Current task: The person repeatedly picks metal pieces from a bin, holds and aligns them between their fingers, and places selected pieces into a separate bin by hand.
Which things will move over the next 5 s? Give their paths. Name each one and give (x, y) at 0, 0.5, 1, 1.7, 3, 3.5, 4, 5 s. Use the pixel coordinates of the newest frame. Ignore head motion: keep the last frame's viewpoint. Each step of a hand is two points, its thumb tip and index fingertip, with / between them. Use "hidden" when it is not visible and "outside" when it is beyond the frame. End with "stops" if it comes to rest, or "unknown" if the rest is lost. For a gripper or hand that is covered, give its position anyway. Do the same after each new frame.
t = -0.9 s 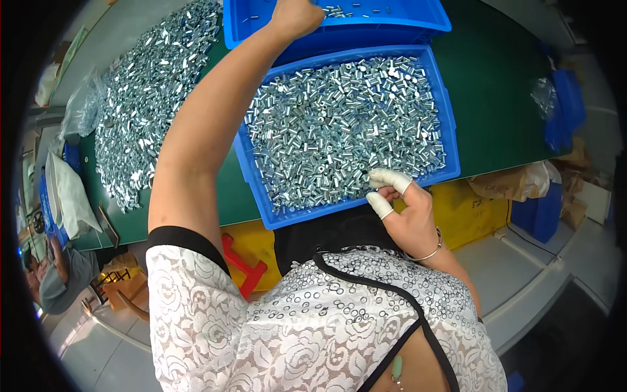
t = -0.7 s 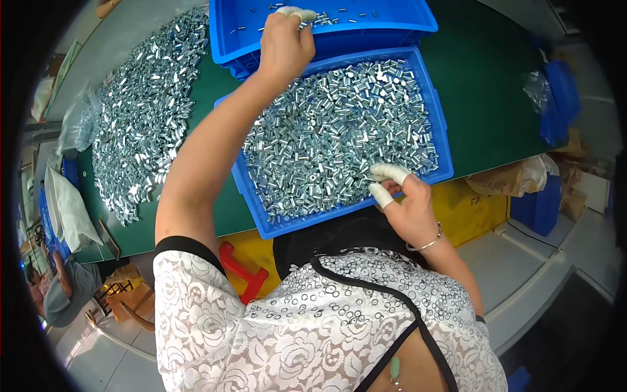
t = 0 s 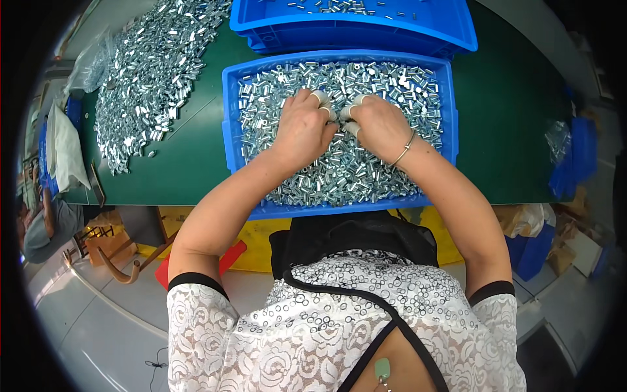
bunch of small silver metal sleeves: hidden hidden hidden (394, 139) (284, 208) (280, 212) (282, 216) (359, 228)
left hand: (330, 127)/(327, 122) (326, 132)/(324, 123) (324, 133)/(326, 121) (329, 132)/(334, 129) (276, 213)/(274, 203) (270, 217)/(270, 208) (275, 223)/(272, 211) (348, 227)/(355, 220)
right hand: (356, 125)/(353, 124) (349, 129)/(349, 122) (347, 133)/(347, 123) (383, 146)/(384, 143) (294, 216)/(290, 201) (289, 219)/(286, 207) (289, 221)/(285, 209) (370, 227)/(360, 224)

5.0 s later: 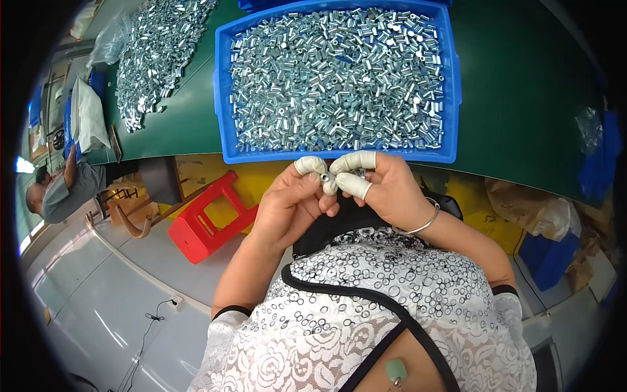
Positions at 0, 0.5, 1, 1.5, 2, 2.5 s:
bunch of small silver metal sleeves: (327, 177) (318, 160) hidden hidden hidden hidden
left hand: (312, 174)/(322, 167) (306, 163)/(305, 146) (263, 121)/(267, 107) (317, 92)/(321, 82) (335, 83)/(330, 72) (344, 78)/(335, 73)
right hand: (340, 177)/(331, 174) (313, 142)/(304, 147) outside (361, 72)/(355, 56) (351, 77)/(347, 70) (354, 76)/(355, 71)

